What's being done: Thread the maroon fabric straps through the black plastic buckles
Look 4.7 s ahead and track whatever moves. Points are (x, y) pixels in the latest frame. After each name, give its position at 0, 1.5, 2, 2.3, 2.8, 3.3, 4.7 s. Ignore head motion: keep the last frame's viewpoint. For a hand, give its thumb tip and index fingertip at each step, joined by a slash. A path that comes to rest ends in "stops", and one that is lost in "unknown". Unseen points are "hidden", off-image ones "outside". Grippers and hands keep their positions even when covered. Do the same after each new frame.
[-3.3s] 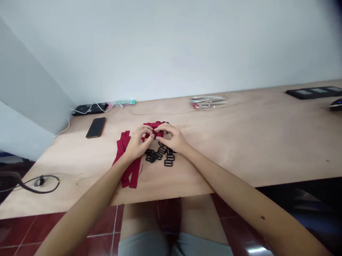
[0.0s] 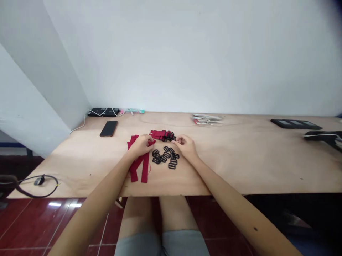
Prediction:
maroon fabric strap: (142, 154) (141, 149) (137, 147) (137, 147) (133, 147) stops
left hand: (151, 145)/(153, 143) (149, 140)/(154, 137) (154, 140)/(157, 138) (156, 140)/(158, 139) (152, 141)/(153, 141) stops
right hand: (172, 140)/(177, 143) (170, 141)/(177, 145) (170, 142)/(174, 143) (170, 141)/(174, 145) (167, 137)/(175, 146) (166, 140)/(173, 143) (166, 151)/(164, 148)

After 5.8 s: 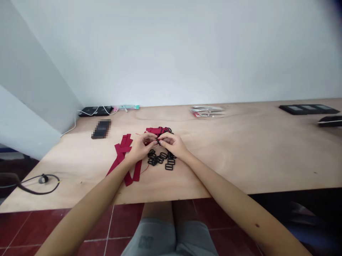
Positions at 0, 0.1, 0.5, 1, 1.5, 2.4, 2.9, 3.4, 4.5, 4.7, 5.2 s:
maroon fabric strap: (148, 143) (148, 143) (153, 143) (163, 138) (160, 140) (154, 143) (156, 144) (158, 139) (148, 138) (149, 137) (154, 140)
black plastic buckle: (158, 141) (159, 141) (158, 142) (155, 140) (154, 139) (158, 142) (161, 143) (151, 140) hidden hidden hidden
black plastic buckle: hidden hidden hidden hidden hidden hidden hidden (152, 153) (152, 151) (156, 147) (163, 136)
left hand: (157, 142)/(157, 139) (157, 142)/(157, 138) (158, 146)/(158, 139) (156, 144)/(155, 137) (157, 144)/(155, 137) (157, 146)/(159, 136) (161, 148)/(164, 140) (151, 143)/(154, 138) (149, 138)/(151, 140) (149, 138)/(151, 140) (152, 139)/(153, 141)
right hand: (159, 142)/(159, 140) (159, 141)/(160, 140) (161, 140)/(164, 144) (175, 128)/(174, 131) (165, 136)/(165, 134) (161, 142)/(163, 138) (159, 144)/(161, 137) (163, 136)/(166, 140) (155, 153)/(151, 153) (157, 147)/(154, 146) (164, 136)/(163, 133)

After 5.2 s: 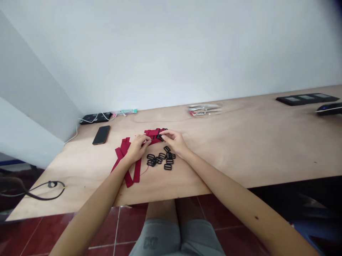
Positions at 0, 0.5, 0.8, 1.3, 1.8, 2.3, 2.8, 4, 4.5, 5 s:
maroon fabric strap: (152, 142) (153, 141) (162, 139) (162, 140) (157, 142) (154, 144) (155, 142) (159, 139) (157, 141) (155, 145)
black plastic buckle: (160, 137) (157, 139) (157, 146) (156, 147) (152, 142) (154, 144) (153, 142) (153, 142) (153, 142) (157, 144)
left hand: (150, 141)/(151, 142) (151, 141)/(151, 143) (155, 148)/(154, 139) (155, 151)/(157, 142) (155, 147)/(153, 139) (156, 149)/(155, 141) (156, 148)/(155, 139) (156, 146)/(156, 137) (155, 143)/(154, 136) (157, 149)/(156, 141)
right hand: (161, 137)/(160, 134) (158, 138)/(160, 141) (166, 131)/(167, 137) (165, 132)/(166, 136) (159, 140)/(159, 138) (156, 144)/(155, 141) (158, 142)/(156, 137) (164, 131)/(163, 135) (159, 138)/(158, 135) (157, 145)/(154, 138)

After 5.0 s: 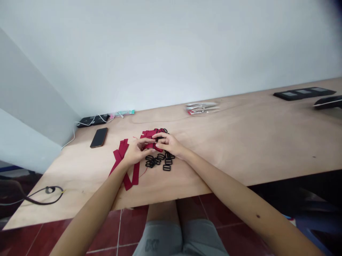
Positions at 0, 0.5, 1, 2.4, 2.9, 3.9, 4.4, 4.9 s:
maroon fabric strap: (136, 169) (136, 169) (136, 169) (136, 169) (136, 169) (136, 169) (135, 165) (128, 155)
left hand: (155, 150)/(155, 141) (156, 153)/(158, 145) (153, 147)/(153, 139) (155, 149)/(156, 142) (157, 148)/(157, 143) (135, 136)/(132, 133) (139, 154)/(138, 151) (133, 148)/(137, 142)
right hand: (155, 146)/(153, 139) (156, 149)/(152, 142) (157, 139)/(154, 135) (160, 145)/(157, 138) (156, 144)/(155, 136) (157, 142)/(156, 142) (159, 142)/(158, 141) (162, 139)/(161, 141)

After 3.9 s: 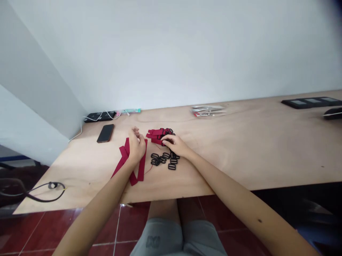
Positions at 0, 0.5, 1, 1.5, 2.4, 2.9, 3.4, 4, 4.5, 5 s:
maroon fabric strap: (142, 164) (143, 161) (136, 151) (140, 145) (140, 142) (141, 143) (152, 141) (152, 142) (158, 141) (165, 138)
black plastic buckle: hidden hidden (172, 149) (172, 149) (164, 141) (164, 143) (164, 142) (164, 141) (163, 141) (160, 142)
left hand: (142, 134)/(139, 130) (145, 151)/(144, 148) (138, 145)/(142, 139) (150, 133)/(150, 137) (160, 143)/(163, 143) (160, 144)/(164, 145) (162, 142)/(163, 143) (162, 142)/(164, 143) (162, 143)/(161, 138) (162, 146)/(161, 139)
right hand: (163, 140)/(161, 140) (164, 141)/(163, 140) (168, 138)/(167, 140) (172, 151)/(171, 148) (165, 141)/(163, 139) (164, 142)/(163, 139) (164, 140)/(164, 138) (164, 140)/(164, 138) (163, 142)/(164, 142) (170, 136)/(171, 136)

